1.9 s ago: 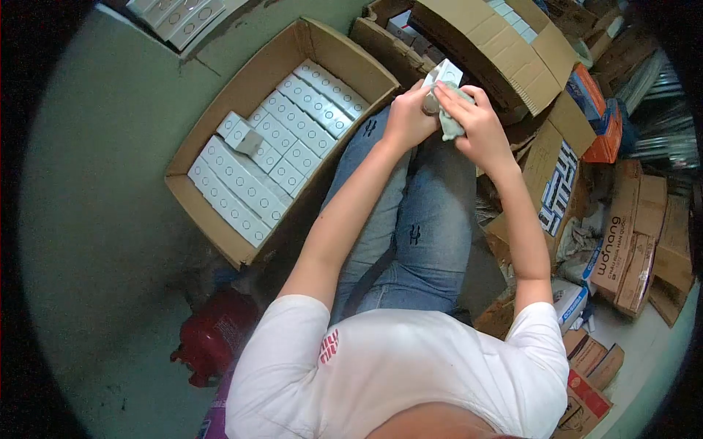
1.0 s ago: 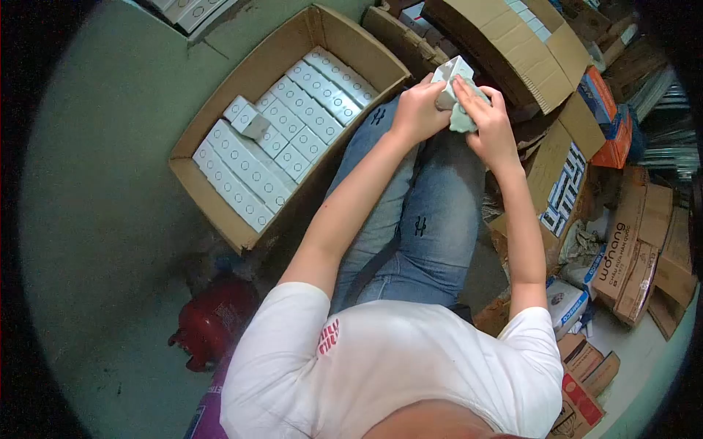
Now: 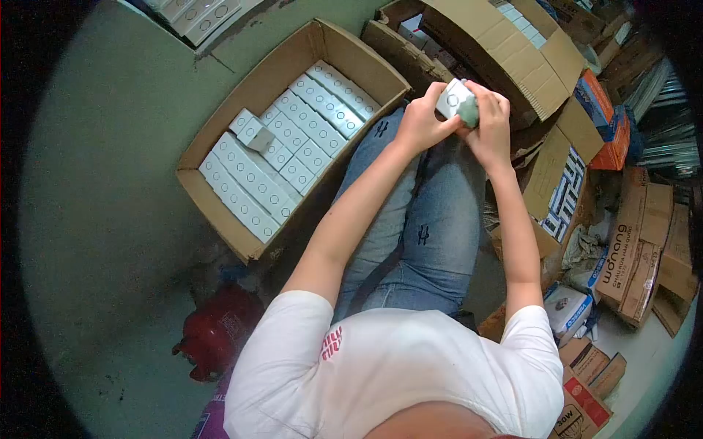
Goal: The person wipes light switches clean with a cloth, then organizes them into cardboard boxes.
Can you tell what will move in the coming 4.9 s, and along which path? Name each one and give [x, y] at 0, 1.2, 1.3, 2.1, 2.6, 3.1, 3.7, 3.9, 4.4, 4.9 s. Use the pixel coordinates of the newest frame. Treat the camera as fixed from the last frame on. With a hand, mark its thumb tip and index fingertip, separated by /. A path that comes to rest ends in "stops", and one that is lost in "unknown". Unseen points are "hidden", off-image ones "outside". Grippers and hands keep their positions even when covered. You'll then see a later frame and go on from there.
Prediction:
white plastic switch box: [454, 100] [443, 92] [448, 93] [441, 92] [444, 93] [450, 100] [455, 102] [457, 100] [469, 96] [465, 94]
pale green cloth: [469, 111] [448, 126] [448, 124] [444, 119] [440, 121] [450, 106] [460, 104] [472, 102] [504, 104] [481, 101]
left hand: [461, 120]/[449, 88] [443, 104]/[446, 80] [445, 105]/[447, 80] [448, 115]/[442, 80] [447, 112]/[440, 78] [453, 117]/[449, 82] [460, 121]/[455, 85] [460, 122]/[455, 82] [456, 115]/[451, 86] [450, 115]/[448, 94]
right hand: [461, 122]/[468, 83] [454, 137]/[436, 109] [456, 133]/[440, 103] [454, 135]/[439, 96] [452, 136]/[434, 98] [460, 120]/[448, 83] [446, 117]/[459, 78] [455, 108]/[471, 77] [488, 100]/[501, 76] [480, 113]/[478, 81]

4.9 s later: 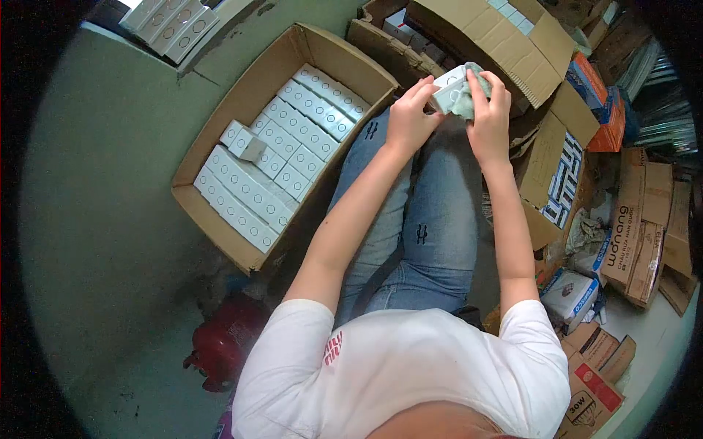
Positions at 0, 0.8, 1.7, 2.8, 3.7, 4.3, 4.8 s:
white plastic switch box: [454, 88] [449, 87] [444, 82] [442, 81] [430, 90] [436, 89] [436, 95]
pale green cloth: [470, 94] [462, 97] [460, 94] [467, 90] [447, 103] [440, 115] [444, 110]
left hand: [441, 111]/[436, 90] [437, 107]/[434, 87] [438, 107]/[423, 78] [438, 101]/[423, 76] [433, 101]/[427, 76] [420, 85]/[416, 74] [425, 86]/[425, 79]
right hand: [471, 107]/[466, 74] [473, 109]/[461, 70] [463, 107]/[452, 71] [472, 107]/[459, 66] [455, 124]/[436, 86] [451, 123]/[435, 92] [458, 116]/[444, 88]

